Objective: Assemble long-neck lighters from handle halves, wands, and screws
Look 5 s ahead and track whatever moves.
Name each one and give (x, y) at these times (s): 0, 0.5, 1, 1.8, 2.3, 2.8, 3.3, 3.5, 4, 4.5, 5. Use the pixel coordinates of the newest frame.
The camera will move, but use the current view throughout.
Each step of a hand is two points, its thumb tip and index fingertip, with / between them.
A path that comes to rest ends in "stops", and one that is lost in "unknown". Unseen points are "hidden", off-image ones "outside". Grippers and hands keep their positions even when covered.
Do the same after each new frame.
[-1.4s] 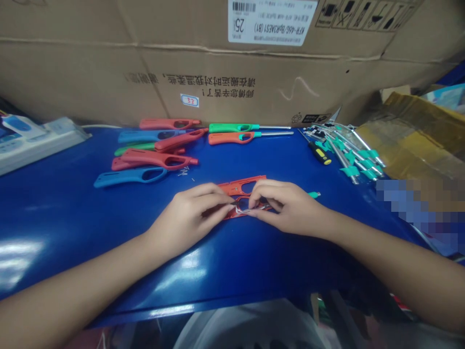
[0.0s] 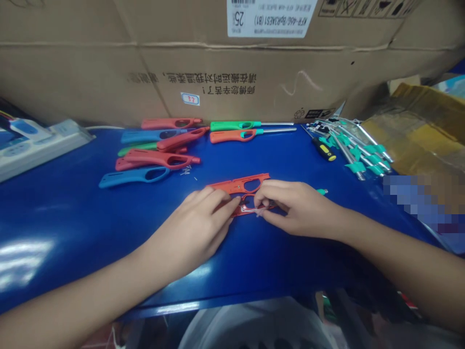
green plastic trigger: hidden hidden hidden hidden hidden hidden (295, 146) (279, 171) (261, 194) (250, 209) (249, 210)
left hand: (232, 219)/(243, 204) (233, 218)/(248, 212) (233, 221)/(248, 216) (234, 221)/(246, 214) (228, 225)/(246, 211) (226, 220)/(246, 213) (229, 221)/(247, 211) (231, 219)/(246, 209) (234, 216)/(246, 207) (234, 221)/(245, 215) (235, 222)/(246, 213)
right hand: (260, 210)/(259, 212) (259, 207)/(254, 212) (261, 210)/(260, 215) (268, 215)/(258, 213) (270, 202)/(256, 200) (338, 139)/(333, 138) (307, 149)/(307, 152) (289, 174)/(289, 175) (273, 195)/(271, 197) (262, 208)/(262, 213) (262, 212)/(264, 216)

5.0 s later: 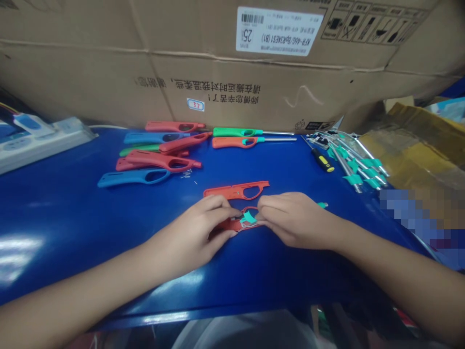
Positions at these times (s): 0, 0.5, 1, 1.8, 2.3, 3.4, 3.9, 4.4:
left hand: (233, 228)/(245, 220) (233, 230)/(244, 220) (234, 229)/(248, 234) (236, 232)/(249, 219) (230, 234)/(247, 218) (238, 235)/(241, 223) (238, 231)/(237, 229) (237, 233)/(242, 228)

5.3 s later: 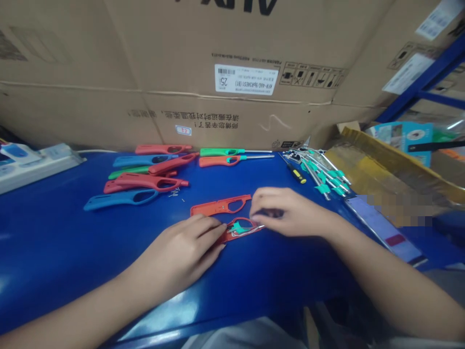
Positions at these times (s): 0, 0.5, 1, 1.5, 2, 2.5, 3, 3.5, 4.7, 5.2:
clear lighter fuel tank: hidden hidden hidden hidden (292, 164) (276, 163) (227, 229) (209, 220) (209, 219) (215, 230)
black and yellow screwdriver: (297, 174) (297, 174) (297, 174) (297, 174) (297, 174) (297, 174) (297, 174) (283, 171) (286, 176) (286, 176)
left hand: (222, 245)/(230, 234) (218, 247)/(234, 238) (218, 243)/(233, 241) (216, 243)/(235, 241) (217, 243)/(234, 241) (220, 242)/(236, 230) (228, 235)/(237, 231) (218, 223)/(223, 227) (222, 216)/(222, 228) (224, 232)/(229, 226)
right hand: (257, 216)/(254, 218) (306, 167)/(305, 158) (298, 167)/(295, 158) (299, 167)/(296, 160) (291, 167)/(294, 164) (274, 169)/(280, 169) (227, 243)/(233, 239) (265, 183)/(270, 169) (240, 228)/(244, 230) (236, 232)/(239, 230)

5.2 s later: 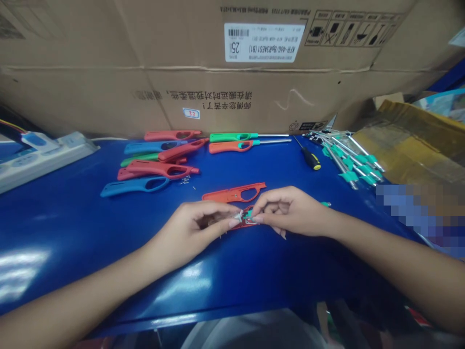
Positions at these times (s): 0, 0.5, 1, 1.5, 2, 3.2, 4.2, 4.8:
right hand: (251, 221)/(254, 220) (250, 218)/(254, 221) (251, 216)/(255, 218) (251, 216)/(255, 219) (251, 216)/(255, 219) (250, 213)/(255, 217) stops

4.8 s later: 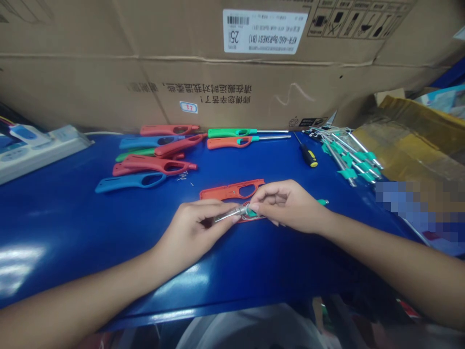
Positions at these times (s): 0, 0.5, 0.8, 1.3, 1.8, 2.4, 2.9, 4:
clear lighter fuel tank: (230, 214) (230, 214) (228, 213) (229, 214) (229, 214) (223, 223) (225, 222) (227, 222)
left hand: (238, 218)/(245, 208) (239, 218)/(247, 207) (238, 219)/(243, 208) (237, 218)/(244, 209) (234, 220)/(240, 208) (227, 230)/(229, 221) (227, 223)/(229, 223) (226, 223)/(227, 224)
right hand: (247, 209)/(251, 210) (247, 210)/(251, 212) (247, 211)/(248, 213) (248, 209)/(250, 212) (248, 210)/(251, 212) (250, 206)/(250, 207) (250, 209)/(250, 207) (260, 219)/(255, 221)

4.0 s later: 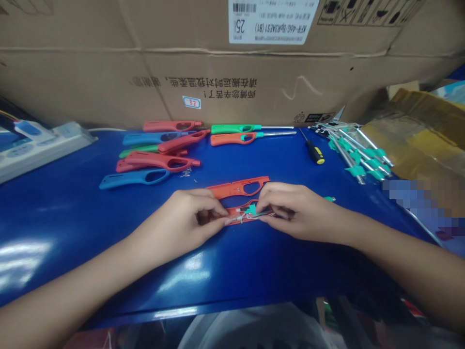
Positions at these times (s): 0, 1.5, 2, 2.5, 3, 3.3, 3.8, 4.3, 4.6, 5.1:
left hand: (231, 220)/(231, 222) (233, 228)/(255, 219) (231, 227)/(254, 218) (230, 226)/(258, 219) stops
right hand: (265, 217)/(261, 218) (274, 214)/(272, 218) (275, 211)/(274, 217) (274, 212)/(271, 215) (268, 218)/(266, 220) (267, 216)/(265, 219) stops

